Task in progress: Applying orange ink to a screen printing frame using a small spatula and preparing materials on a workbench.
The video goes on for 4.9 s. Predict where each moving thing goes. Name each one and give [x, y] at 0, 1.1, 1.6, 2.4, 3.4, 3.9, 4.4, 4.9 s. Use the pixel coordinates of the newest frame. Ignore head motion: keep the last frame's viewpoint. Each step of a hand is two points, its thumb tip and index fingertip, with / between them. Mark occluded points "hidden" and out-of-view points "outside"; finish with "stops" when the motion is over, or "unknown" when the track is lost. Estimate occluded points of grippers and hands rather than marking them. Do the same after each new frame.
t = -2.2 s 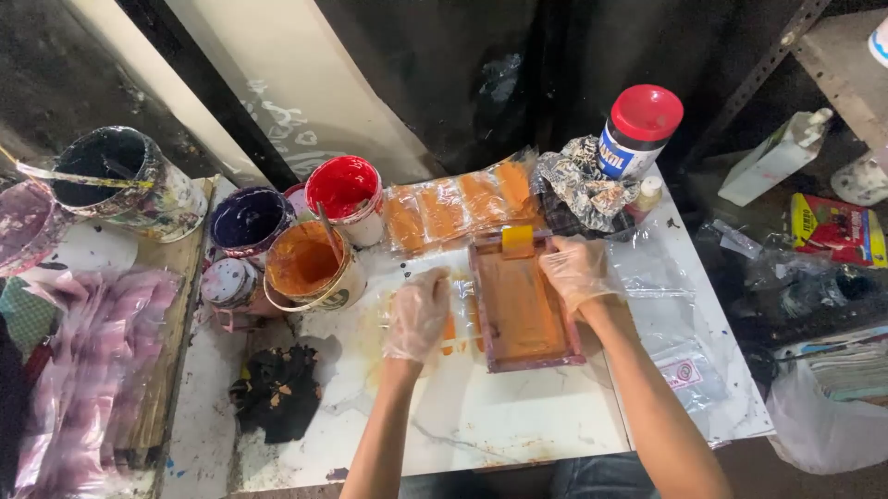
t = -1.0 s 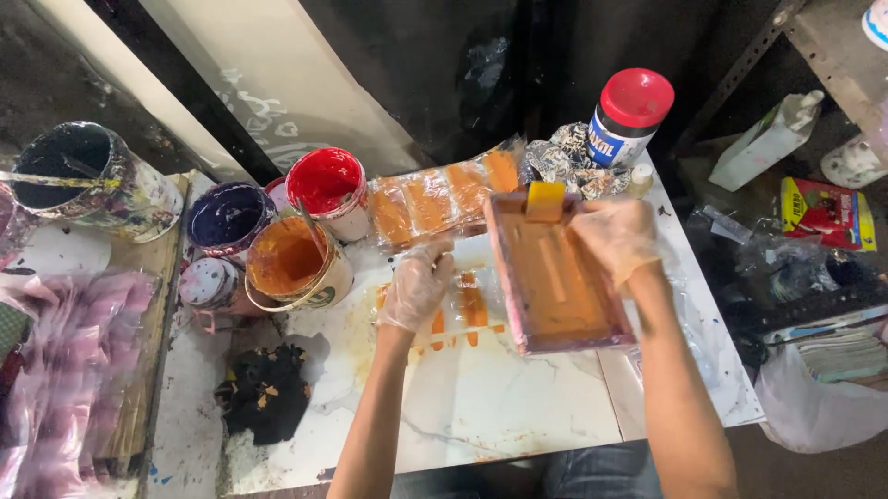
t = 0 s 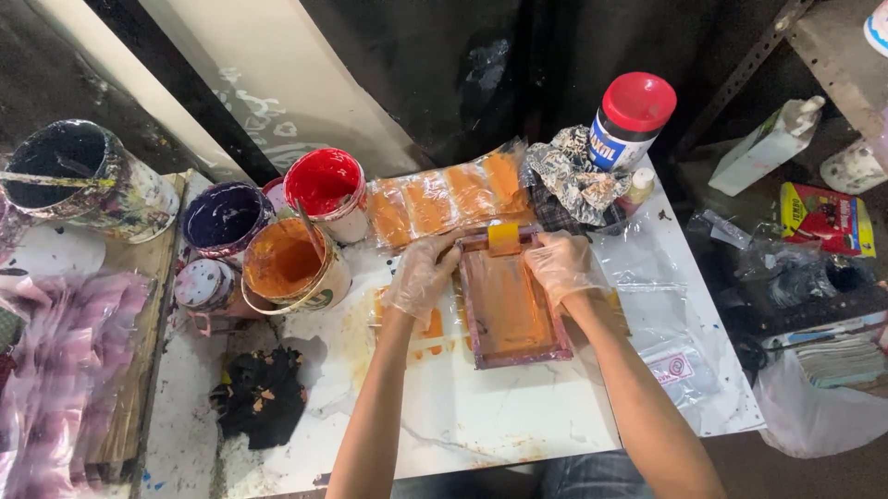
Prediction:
small yellow spatula: [504, 240] [504, 240] [504, 240] [504, 240] [504, 241] [511, 247] [509, 254] [507, 315]
left hand: [457, 253]/[465, 235] [459, 254]/[466, 235] [459, 257]/[463, 238] [480, 256]/[479, 256] [497, 227]/[483, 245] [484, 243]/[478, 241] [483, 224]/[472, 235] [479, 223]/[475, 256]
right hand: [532, 247]/[533, 252] [536, 249]/[536, 253] [535, 249]/[538, 254] [535, 246]/[538, 249] [508, 244]/[515, 243] [509, 257]/[513, 255] [509, 261]/[513, 250] [521, 332]/[514, 315]

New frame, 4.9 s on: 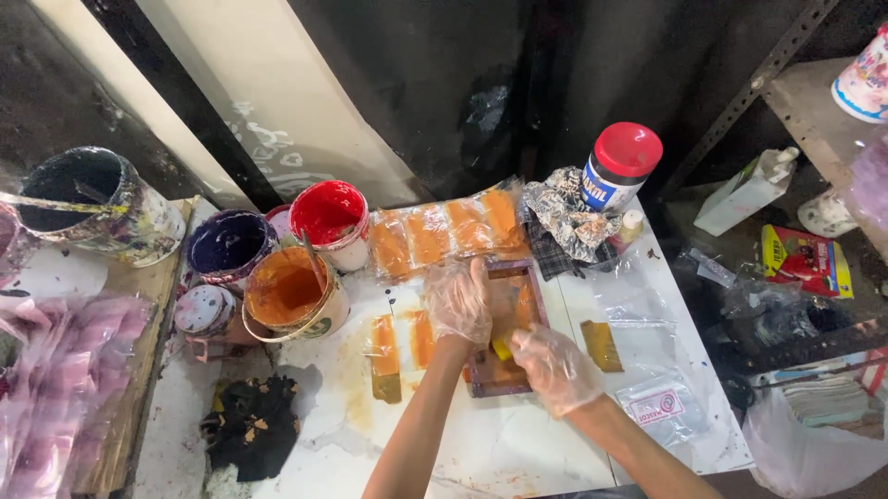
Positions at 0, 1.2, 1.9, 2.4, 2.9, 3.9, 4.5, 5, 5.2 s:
small yellow spatula: [502, 348] [506, 321] [510, 357] [499, 282] [510, 349] [510, 347] [496, 315] [506, 326] [498, 287]
left hand: [478, 258]/[473, 289] [482, 272]/[475, 294] [481, 256]/[476, 302] [484, 259]/[472, 282] [482, 263]/[473, 285] [483, 263]/[473, 288] [482, 269]/[473, 286] [482, 263]/[474, 269] [482, 262]/[472, 269]
right hand: [516, 365]/[510, 348] [518, 322]/[516, 323] [528, 365]/[511, 351] [510, 288]/[508, 282] [528, 360]/[521, 359] [519, 349]/[521, 358] [509, 317]/[508, 316] [514, 331]/[511, 324] [511, 292]/[506, 292]

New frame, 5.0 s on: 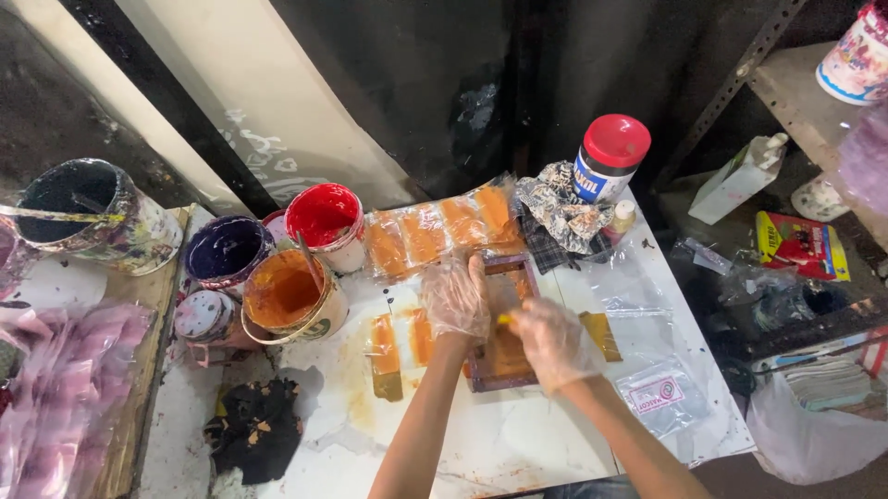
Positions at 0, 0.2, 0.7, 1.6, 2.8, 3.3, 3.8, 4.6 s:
small yellow spatula: [505, 320] [495, 282] [508, 349] [503, 344] [508, 333] [498, 308] [510, 327] [513, 361]
left hand: [477, 256]/[469, 263] [477, 256]/[468, 264] [476, 263]/[470, 281] [477, 256]/[464, 273] [477, 261]/[470, 274] [477, 257]/[469, 278] stops
right hand: [512, 324]/[509, 317] [508, 286]/[504, 287] [519, 354]/[520, 360] [518, 352]/[510, 353] [519, 331]/[521, 337] [514, 311]/[510, 312] [516, 331]/[521, 334] [524, 365]/[516, 361]

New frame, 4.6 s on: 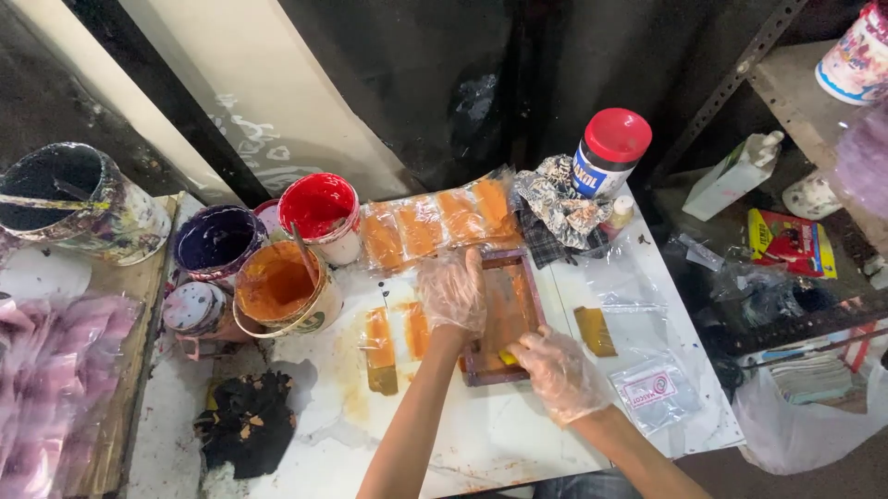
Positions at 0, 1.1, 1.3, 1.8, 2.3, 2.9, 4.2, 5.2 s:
small yellow spatula: [509, 356] [506, 335] [497, 284] [496, 308] [506, 348] [495, 293] [509, 347] [504, 339]
right hand: [520, 361]/[512, 356] [514, 335]/[512, 344] [500, 290]/[501, 286] [507, 309]/[501, 311] [512, 345]/[509, 353] [508, 294]/[506, 301] [516, 351]/[512, 353] [517, 345]/[505, 344]

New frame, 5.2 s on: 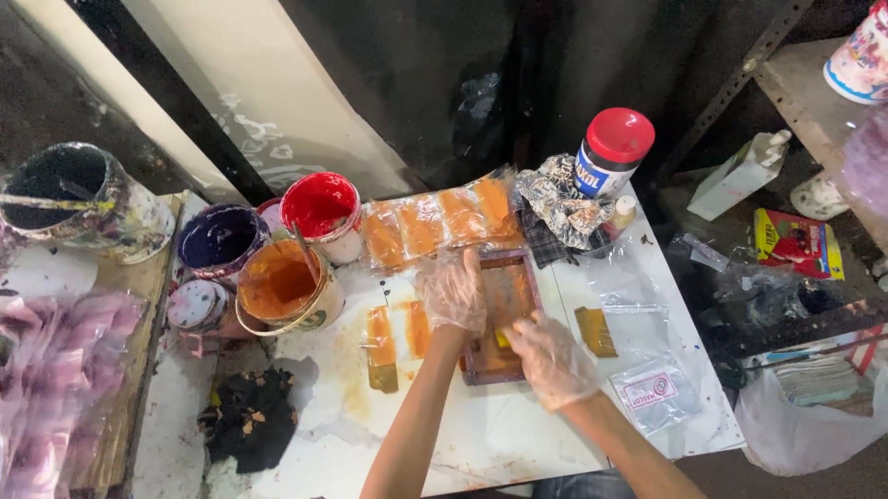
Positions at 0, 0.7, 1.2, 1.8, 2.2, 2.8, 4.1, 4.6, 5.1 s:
small yellow spatula: [504, 338] [494, 281] [508, 331] [494, 316] [502, 332] [503, 334] [502, 296] [502, 333] [495, 275]
right hand: [517, 344]/[505, 343] [509, 292]/[506, 292] [519, 331]/[512, 335] [512, 323]/[505, 321] [510, 330]/[506, 330] [525, 341]/[504, 336] [507, 305]/[508, 298] [514, 341]/[504, 335] [508, 282]/[503, 282]

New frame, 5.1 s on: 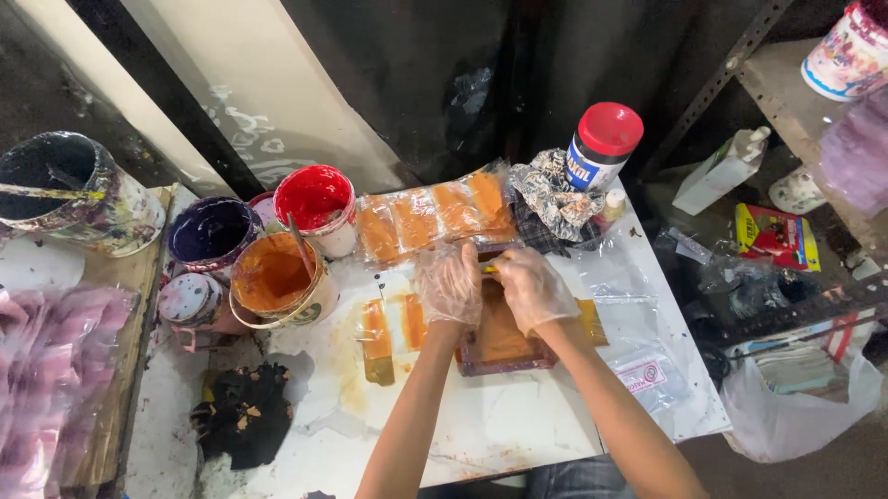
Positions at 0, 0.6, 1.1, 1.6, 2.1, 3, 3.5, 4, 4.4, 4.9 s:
small yellow spatula: [488, 269] [498, 340] [487, 268] [502, 347] [490, 280] [488, 272] [503, 343] [489, 286] [501, 350] [490, 279]
right hand: [502, 276]/[497, 276] [505, 340]/[498, 340] [497, 274]/[495, 275] [516, 352]/[499, 341] [499, 291]/[496, 291] [503, 283]/[504, 292] [521, 348]/[504, 337] [503, 298]/[497, 292] [517, 353]/[498, 341] [503, 286]/[504, 294]

